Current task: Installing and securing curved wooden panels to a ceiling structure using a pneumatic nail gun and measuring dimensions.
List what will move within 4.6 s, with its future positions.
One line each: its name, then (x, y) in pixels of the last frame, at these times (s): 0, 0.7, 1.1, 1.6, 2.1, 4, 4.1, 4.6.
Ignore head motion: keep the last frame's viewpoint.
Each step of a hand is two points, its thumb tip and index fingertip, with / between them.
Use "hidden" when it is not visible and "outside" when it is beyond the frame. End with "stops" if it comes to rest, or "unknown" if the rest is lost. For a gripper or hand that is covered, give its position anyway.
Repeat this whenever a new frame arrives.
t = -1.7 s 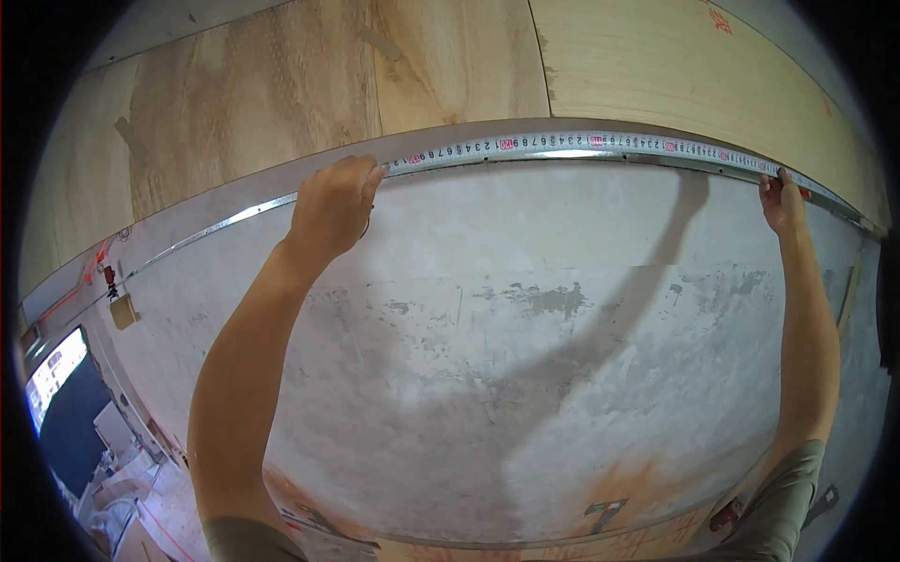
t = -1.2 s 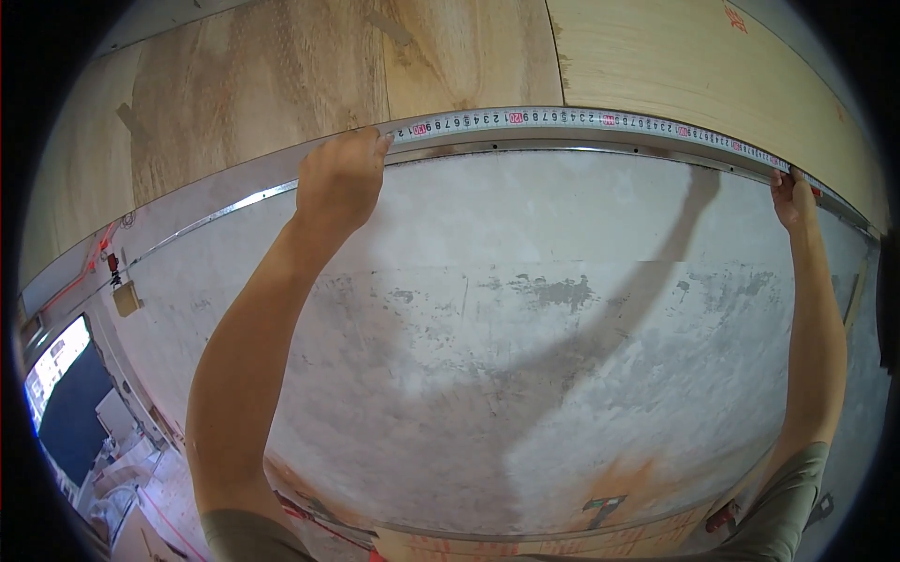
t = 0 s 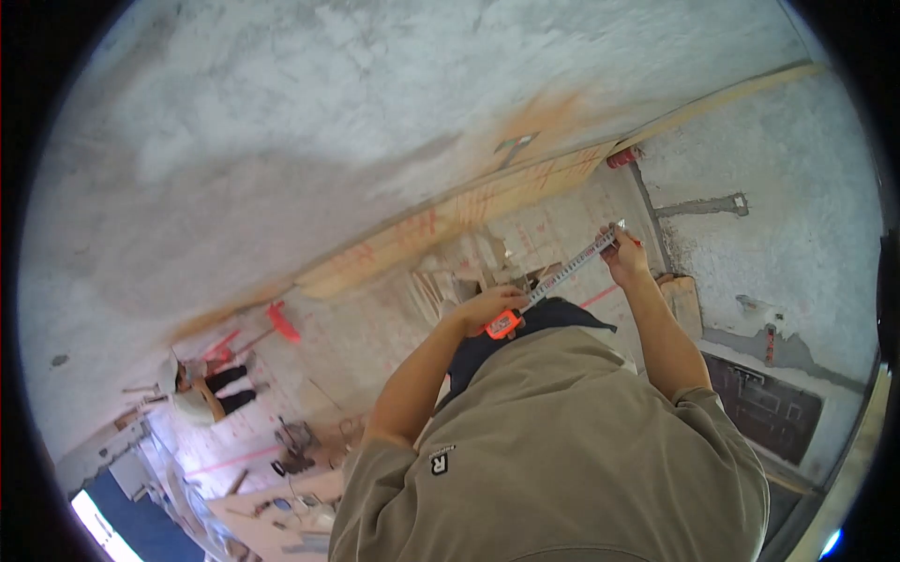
orange tape measure: (503, 325) (570, 265) (581, 286) (577, 303) (551, 285) (394, 398) (361, 413) (327, 428)
red pencil: (634, 240) (632, 281) (624, 350) (583, 400) (579, 380) hidden hidden (322, 426)
left hand: (524, 299)/(526, 302) (582, 271)/(567, 238) (580, 291)/(585, 266) (571, 315)/(569, 303) (556, 303)/(556, 286) (404, 406)/(398, 406) (369, 423)/(363, 419) (330, 437)/(328, 437)
right hand: (616, 225)/(607, 222) (613, 280)/(607, 279) (611, 344)/(612, 340) (574, 395)/(587, 379) (569, 380)/(575, 371) (350, 404)/(352, 399) (346, 418)/(352, 414) (325, 430)/(329, 430)

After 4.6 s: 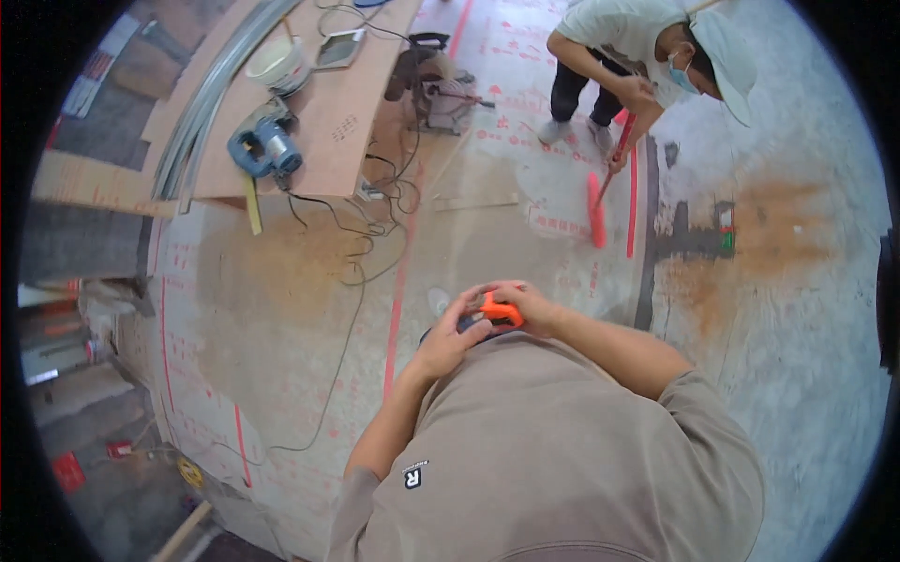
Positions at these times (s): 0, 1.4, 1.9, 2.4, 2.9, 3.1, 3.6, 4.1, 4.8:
orange tape measure: (499, 311) (594, 26) (657, 26) (669, 56) (680, 12) outside outside outside outside
red pencil: (509, 289) (600, 29) (654, 64) (676, 61) (690, 17) outside outside outside outside
left hand: (483, 316)/(476, 288) (588, 20)/(583, 26) outside (709, 4)/(706, 0) outside outside outside outside outside
right hand: (497, 292)/(483, 291) (588, 21)/(592, 25) (647, 56)/(645, 63) (673, 55)/(670, 58) (684, 10)/(679, 11) outside outside outside outside

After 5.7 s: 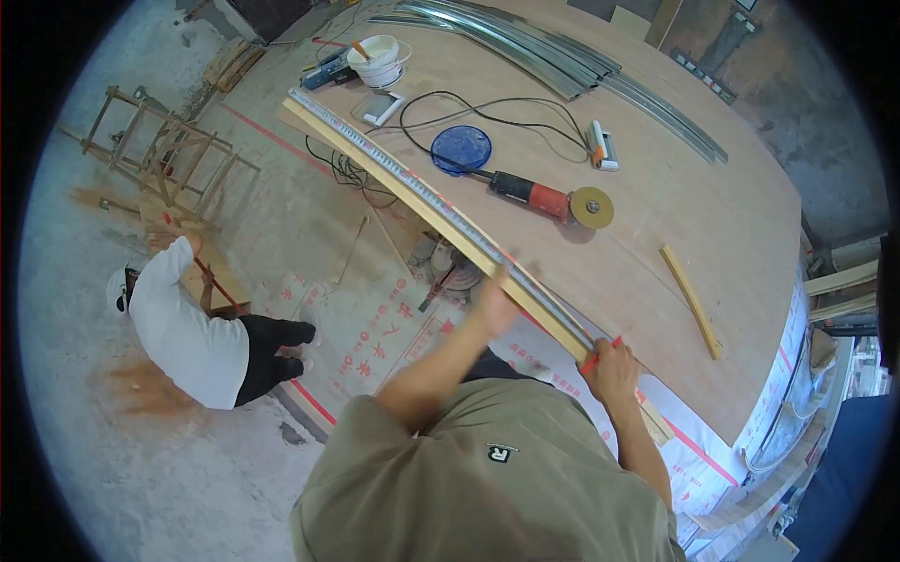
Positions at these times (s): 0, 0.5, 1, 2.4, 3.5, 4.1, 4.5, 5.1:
orange tape measure: (589, 361) (629, 356) (628, 333) (639, 341) (588, 403) hidden hidden hidden
long L-shaped wooden strip with red print: (471, 253) (461, 238) (491, 238) (525, 253) (524, 241) (524, 243) (527, 258) (478, 337)
red pencil: (615, 344) (643, 342) (637, 328) (651, 336) (596, 397) hidden hidden hidden
left hand: (491, 249)/(505, 248) (418, 178)/(432, 184) (463, 202)/(458, 220) (605, 304)/(602, 301) (563, 388)/(567, 374) (530, 273)/(549, 247) (531, 291)/(545, 269) (555, 363)/(577, 312)
right hand: (588, 362)/(603, 348) (625, 357)/(634, 347) (626, 336)/(633, 328) (631, 348)/(649, 336) (583, 412)/(595, 397) (567, 453)/(562, 453) (565, 443)/(562, 447) (537, 433)/(534, 432)

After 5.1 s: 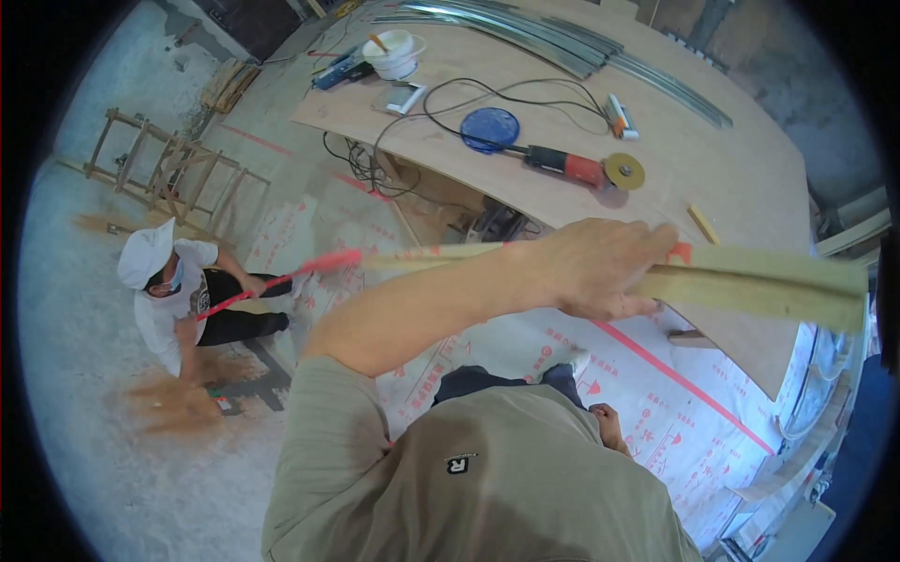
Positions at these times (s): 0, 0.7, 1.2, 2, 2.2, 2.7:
long L-shaped wooden strip with red print: (591, 267) (292, 188) (291, 187) (298, 174) (309, 171) (351, 177)
red pencil: hidden hidden hidden (443, 194) (468, 339) hidden
left hand: (641, 304)/(653, 249) (326, 213)/(310, 196) (314, 218)/(297, 204) (317, 208)/(309, 197) (329, 205)/(322, 194) (366, 210)/(360, 194)
right hand: (593, 407)/(589, 408) (522, 345)/(524, 347) (512, 345)/(521, 347) (432, 194)/(446, 188) (461, 339)/(472, 346) (444, 382)/(448, 373)

